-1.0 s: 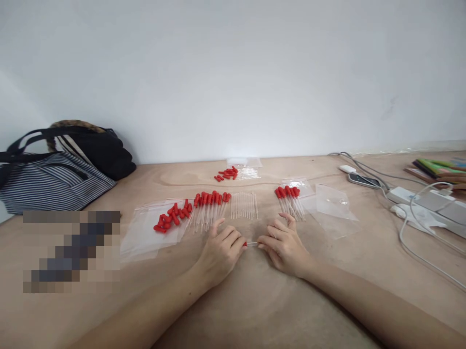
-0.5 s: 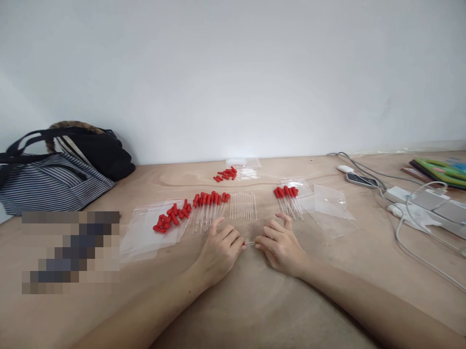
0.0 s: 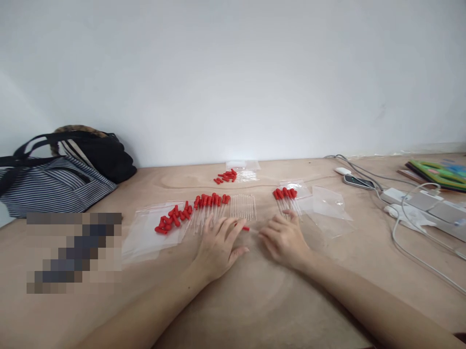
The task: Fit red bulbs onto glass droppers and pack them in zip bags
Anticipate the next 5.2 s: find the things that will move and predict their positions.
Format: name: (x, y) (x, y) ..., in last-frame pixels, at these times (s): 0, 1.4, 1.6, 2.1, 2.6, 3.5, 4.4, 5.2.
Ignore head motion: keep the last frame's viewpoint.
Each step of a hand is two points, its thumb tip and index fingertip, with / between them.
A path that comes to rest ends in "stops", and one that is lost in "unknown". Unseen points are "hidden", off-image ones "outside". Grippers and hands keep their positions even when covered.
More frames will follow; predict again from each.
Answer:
glass dropper with red bulb: (253, 231) hidden hidden (276, 203) stops
red rubber bulb: (159, 231) (159, 231) (160, 230) (161, 227) (168, 233) (242, 239) stops
clear glass dropper tube: (254, 207) (254, 206) (255, 205) (263, 211) (263, 229) (260, 236) (256, 239) (256, 241)
left hand: (246, 244)/(245, 227) (163, 223)/(160, 226) (168, 227)/(164, 231) (170, 224)/(163, 234) (167, 232)/(171, 232) (247, 243)/(249, 240) (245, 238)/(248, 239) (247, 243)/(248, 243)
right hand: (264, 231)/(264, 236) (254, 204)/(258, 205) (254, 202)/(258, 206) (267, 217)/(269, 223) (270, 233)/(271, 237) (266, 236)/(265, 239) (265, 241)/(262, 243) (262, 239)/(260, 242)

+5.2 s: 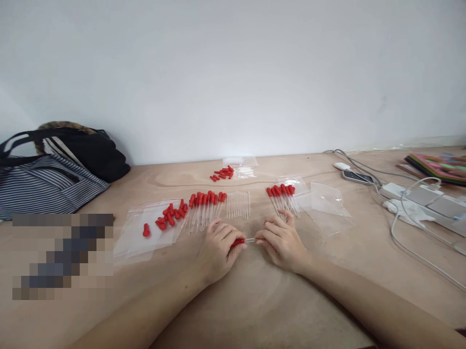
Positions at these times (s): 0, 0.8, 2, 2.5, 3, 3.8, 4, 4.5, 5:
red rubber bulb: (239, 241) (237, 242) (264, 192) stops
clear glass dropper tube: (252, 240) (250, 240) hidden hidden hidden (272, 206) stops
red rubber bulb: (146, 230) (146, 230) (146, 230) (146, 230) (179, 234) (233, 240) (234, 239) stops
clear glass dropper tube: (248, 204) (248, 204) (248, 204) (248, 204) (248, 202) (256, 239) (255, 239) (252, 238) (248, 240)
left hand: (244, 243)/(244, 243) (244, 242)/(244, 246) (234, 241)/(237, 239) (148, 215)/(140, 216) unknown
right hand: (259, 238)/(257, 241) (256, 240)/(255, 243) (270, 197)/(269, 203) (249, 202)/(253, 204) (249, 201)/(250, 202) (269, 238)/(264, 240) (267, 239)/(262, 240) (262, 234)/(263, 238) (259, 240)/(253, 239)

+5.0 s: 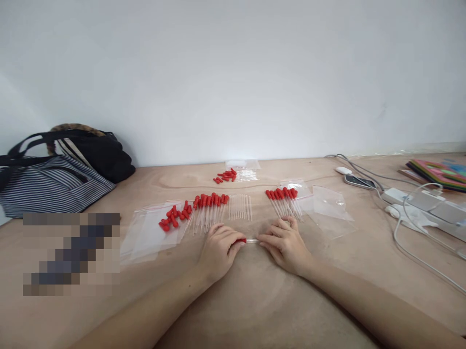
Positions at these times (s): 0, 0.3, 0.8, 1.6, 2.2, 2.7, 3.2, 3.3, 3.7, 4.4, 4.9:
red rubber bulb: (241, 239) (241, 242) (242, 242) (245, 244) (244, 244) (245, 246) (246, 247) (251, 231) (264, 194) stops
left hand: (242, 241)/(246, 243) (243, 242)/(246, 245) (243, 240)/(245, 244) (244, 241)/(248, 246) (249, 248)/(249, 244) (247, 245)/(250, 247) (250, 246)/(254, 244) (251, 248)/(251, 234) (237, 240)/(240, 235) (196, 214)/(196, 215) unknown
right hand: (262, 241)/(256, 241) (262, 243)/(256, 244) (262, 246)/(257, 248) (262, 249)/(260, 253) (260, 246)/(257, 246) (263, 244)/(261, 246) (259, 246)/(259, 248) (260, 242)/(261, 246) (271, 203)/(273, 211) (250, 203)/(256, 208) (249, 203)/(254, 206)

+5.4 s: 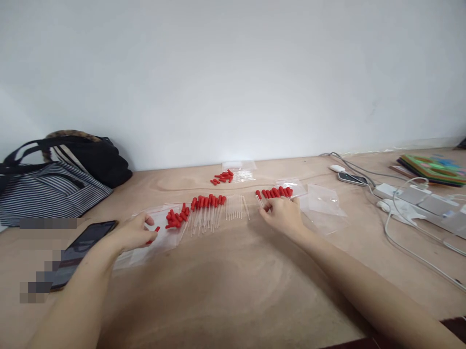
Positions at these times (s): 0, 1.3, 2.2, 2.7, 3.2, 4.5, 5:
red rubber bulb: (155, 232) (237, 239) (241, 245) (242, 250) (241, 242) (254, 193) (254, 193)
clear glass dropper tube: (261, 204) (251, 240) (248, 247) (249, 250) (255, 241) hidden hidden
left hand: (150, 237)/(153, 229) (238, 240)/(241, 242) (242, 245)/(245, 247) (245, 249)/(248, 251) (241, 247)/(243, 237) (215, 233)/(214, 235) (172, 232)/(172, 231)
right hand: (263, 208)/(267, 215) (256, 242)/(255, 245) (255, 249)/(252, 250) (256, 252)/(252, 252) (258, 241)/(257, 241) (250, 201)/(256, 203) (248, 204)/(251, 207)

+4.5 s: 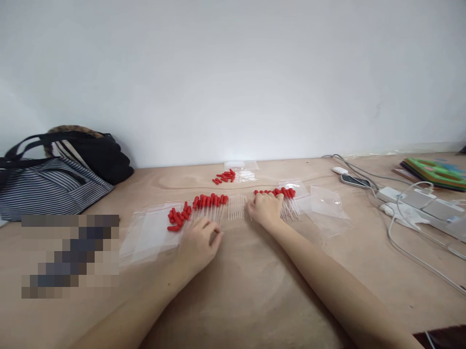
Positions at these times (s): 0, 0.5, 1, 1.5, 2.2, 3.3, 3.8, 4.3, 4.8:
red rubber bulb: (173, 229) (172, 228) (165, 226) (221, 232) (236, 238) (241, 245) (240, 244) (235, 243) (248, 206)
clear glass dropper tube: (244, 207) (245, 206) (250, 208) (255, 237) (252, 238) (250, 246) (249, 245) (248, 243) (256, 217)
left hand: (217, 232)/(215, 234) (173, 230)/(174, 229) (174, 231)/(171, 232) (220, 236)/(224, 233) (234, 240)/(242, 240) (240, 244)/(244, 248) (241, 245)/(243, 250) (243, 246)/(243, 245) (216, 224)/(216, 216)
right hand: (252, 201)/(257, 203) (250, 204)/(252, 207) (257, 214)/(260, 216) (270, 235)/(259, 234) (262, 239)/(261, 242) (262, 246)/(260, 252) (259, 244)/(256, 249) (257, 242)/(255, 245) (260, 220)/(263, 228)

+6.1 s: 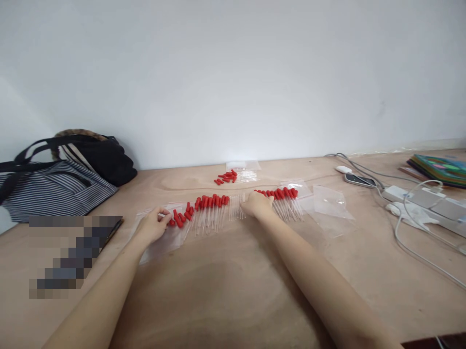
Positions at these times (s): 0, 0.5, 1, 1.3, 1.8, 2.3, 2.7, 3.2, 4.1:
red rubber bulb: (162, 216) (233, 233) (242, 241) (242, 241) (244, 246) (241, 249) (238, 247) (247, 208) hidden
clear glass dropper tube: (242, 207) (259, 232) (256, 242) (254, 244) (253, 247) (252, 248) (253, 247) (258, 218) hidden
left hand: (171, 214)/(169, 215) (234, 236)/(239, 235) (243, 243)/(250, 243) (242, 243)/(247, 243) (245, 247)/(249, 248) (249, 252)/(248, 248) (244, 248)/(246, 250) (220, 227)/(220, 219) (179, 216)/(171, 218)
right hand: (245, 204)/(247, 207) (269, 234)/(266, 235) (265, 243)/(260, 243) (265, 246)/(261, 250) (267, 244)/(261, 248) (263, 246)/(257, 250) (263, 246)/(258, 249) (262, 221)/(262, 226) (242, 205)/(247, 207)

